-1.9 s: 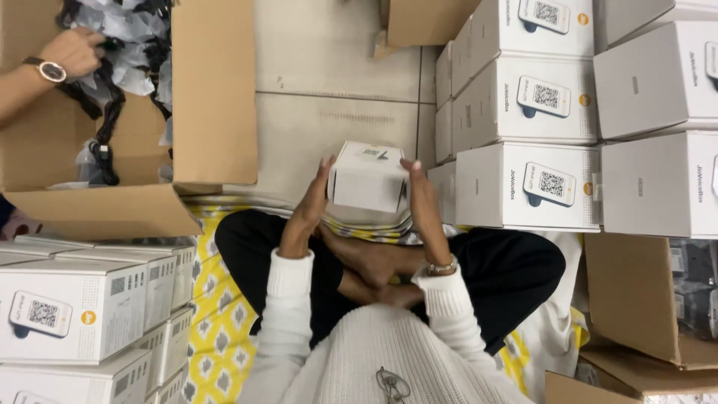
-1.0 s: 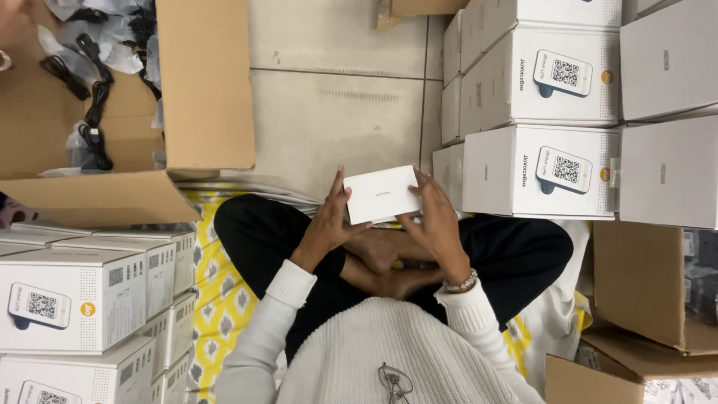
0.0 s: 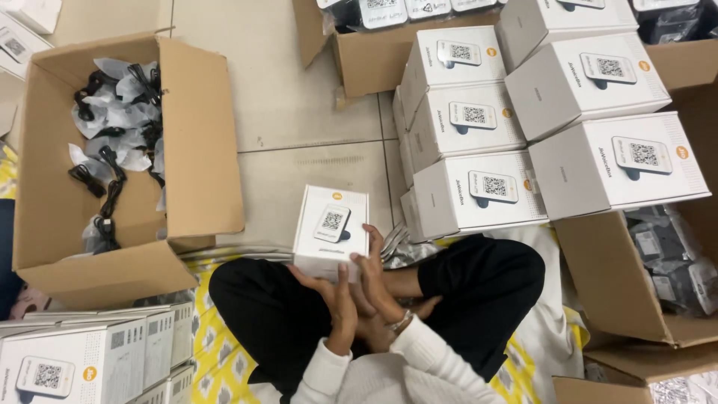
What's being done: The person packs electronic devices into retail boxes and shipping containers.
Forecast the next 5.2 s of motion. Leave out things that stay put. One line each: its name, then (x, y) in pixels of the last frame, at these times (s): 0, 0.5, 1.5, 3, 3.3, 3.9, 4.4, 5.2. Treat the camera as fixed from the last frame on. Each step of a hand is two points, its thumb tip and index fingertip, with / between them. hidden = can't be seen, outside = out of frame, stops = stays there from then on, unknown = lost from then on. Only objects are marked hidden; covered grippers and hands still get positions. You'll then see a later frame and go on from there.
white JioVoiceBox retail box: (332, 230) (444, 29) (530, 63) stops
white JioVoiceBox retail box: (67, 365) (67, 365) (67, 365) (352, 217) (355, 219) (356, 222) (415, 230) (430, 248)
left hand: (347, 266)/(300, 259) (403, 36)/(391, 24) (83, 379)/(51, 375) (354, 258)/(332, 262) (360, 251)/(363, 242) (369, 251)/(357, 242) (383, 245)/(384, 215) (392, 260)/(384, 228)
right hand: (354, 254)/(365, 225) (434, 222)/(454, 198) (256, 320)/(249, 310) (385, 264)/(369, 235) (386, 234)/(380, 226) (354, 175)/(356, 154) (533, 313)/(523, 294) outside

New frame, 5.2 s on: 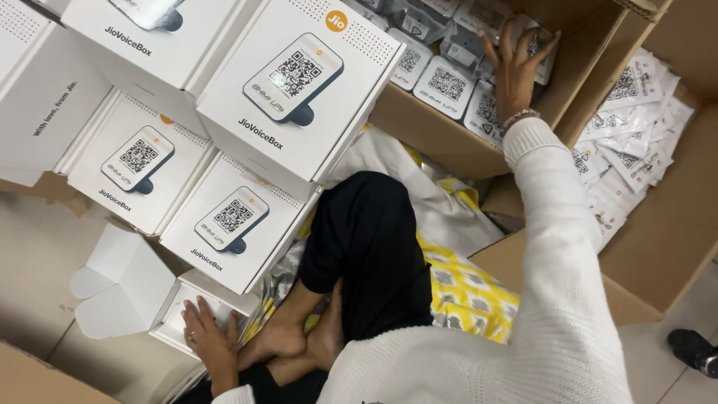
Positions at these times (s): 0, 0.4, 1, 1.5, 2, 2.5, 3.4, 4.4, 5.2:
white JioVoiceBox retail box: (204, 314) (204, 312) (203, 306) (206, 306) (201, 309) (194, 314) (196, 337) (189, 339) (168, 357)
plastic-wrapped QR speaker device: (488, 113) (488, 113) (488, 113) (519, 128) (518, 125) (535, 137) outside (145, 378) (136, 390)
left hand: (234, 312)/(198, 297) (236, 309)/(201, 295) (236, 306)/(201, 291) (236, 306)/(202, 291) (234, 306)/(201, 289) (226, 312)/(192, 294) (225, 335)/(201, 317) (205, 355)/(193, 355) (215, 353)/(190, 360)
right hand: (510, 70)/(484, 28) (524, 72)/(522, 66) (567, 57)/(564, 46) (504, 115)/(506, 106) (511, 141)/(493, 126) (521, 161)/(570, 120) (207, 401)/(127, 365) (201, 353)/(180, 362) (170, 379)/(147, 372)

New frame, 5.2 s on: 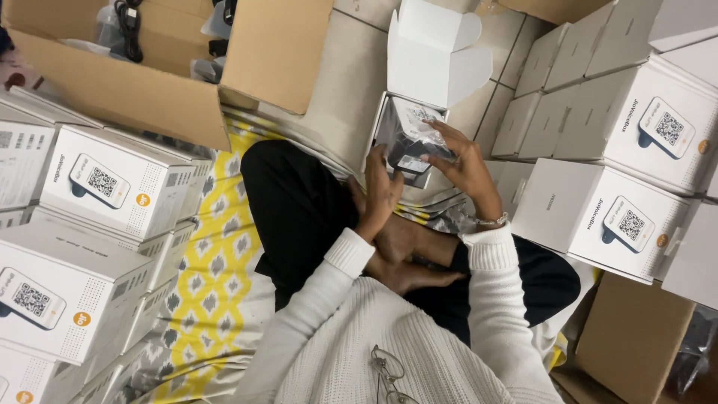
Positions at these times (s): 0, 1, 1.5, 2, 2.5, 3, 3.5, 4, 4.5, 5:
white JioVoiceBox retail box: (407, 137) (416, 117) (407, 117) (408, 101) (414, 96) (415, 97) (418, 96) (426, 102) (415, 160) (422, 157)
plastic-wrapped QR speaker device: (409, 137) (417, 118) (413, 114) (413, 102) (420, 95) (421, 97) (426, 96) (426, 100) (416, 159) (423, 156)
left hand: (395, 168)/(381, 149) (373, 121)/(396, 115) (382, 122)/(381, 111) (370, 94)/(384, 92) (380, 80)/(396, 88) (382, 104)/(385, 97) (388, 104)/(391, 99) (382, 123)/(392, 93) (389, 192)/(387, 145) (397, 177)/(389, 140)
right hand: (422, 161)/(420, 135) (421, 150)/(422, 119) (424, 143)/(427, 109) (425, 134)/(426, 101) (429, 131)/(429, 98) (432, 134)/(432, 102) (436, 132)/(437, 99) (427, 131)/(418, 98) (403, 189)/(419, 149) (413, 185)/(427, 153)

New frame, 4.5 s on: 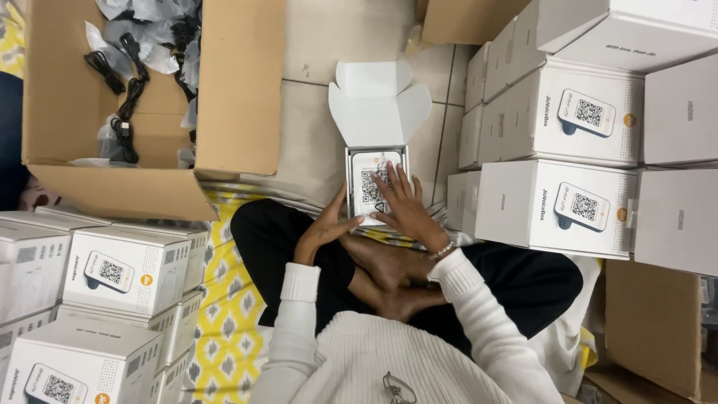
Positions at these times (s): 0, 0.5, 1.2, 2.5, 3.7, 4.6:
white JioVoiceBox retail box: (377, 185) (383, 181) (380, 188) (380, 188) (394, 211) (395, 210)
QR code card in clear sleeve: hidden hidden hidden (436, 252) (391, 214) hidden
left hand: (360, 221)/(347, 178) (364, 205)/(347, 174) (546, 306)/(589, 313) (406, 277)/(391, 251) (367, 200)/(363, 196) (366, 222)/(359, 218)
right hand: (370, 215)/(375, 175) (378, 208)/(384, 176) outside (456, 272)/(484, 263) (433, 205)/(442, 209) (416, 215)/(423, 217)

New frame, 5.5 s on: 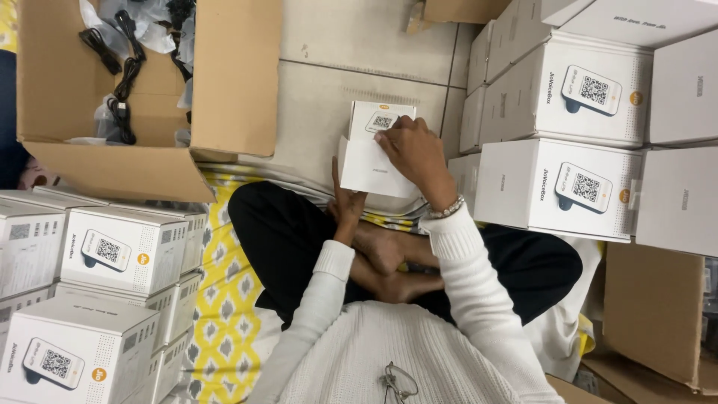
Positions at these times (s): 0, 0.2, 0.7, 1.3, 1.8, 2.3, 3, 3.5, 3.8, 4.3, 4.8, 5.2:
left hand: (371, 184)/(337, 158) (369, 184)/(343, 163) (371, 182)/(344, 162) (375, 187)/(353, 162) (374, 186)/(365, 168) (369, 181)/(359, 174) (368, 184)/(340, 164) (379, 177)/(362, 161) (380, 172)/(348, 143) (383, 174)/(352, 148) (383, 174)/(358, 144) (382, 171)/(363, 155)
right hand: (380, 138)/(385, 137) (385, 137)/(387, 130) (369, 160)/(350, 135) (372, 156)/(377, 127) (379, 157)/(388, 124) (422, 136)/(412, 124) (395, 145)/(392, 131) (409, 143)/(416, 124) (411, 129)/(412, 111) (417, 136)/(420, 114) (411, 133)/(415, 115) (408, 138)/(415, 122)

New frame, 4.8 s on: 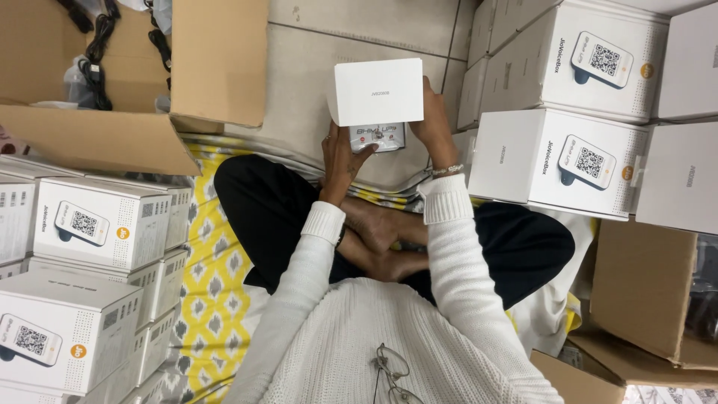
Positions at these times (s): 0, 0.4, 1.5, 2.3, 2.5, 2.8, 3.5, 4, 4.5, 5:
white JioVoiceBox retail box: (377, 109) (376, 105) (374, 126) (374, 135) (378, 128) (379, 151) (378, 154) (360, 164) (530, 11) outside
left hand: (377, 147)/(352, 113) (377, 144)/(356, 125) (369, 196)/(359, 170) (338, 124)/(341, 118) (345, 111)/(346, 108) (342, 150)/(339, 134) (351, 175)/(361, 142) (334, 177)/(308, 167) (427, 17)/(458, 18) outside
right hand: (408, 104)/(413, 84) (405, 109)/(413, 92) (378, 142)/(371, 135) (412, 134)/(411, 125) (414, 129)/(420, 115) (414, 158)/(422, 157) (388, 191)/(390, 155) (362, 198)/(370, 190) (463, 140)/(463, 89) outside

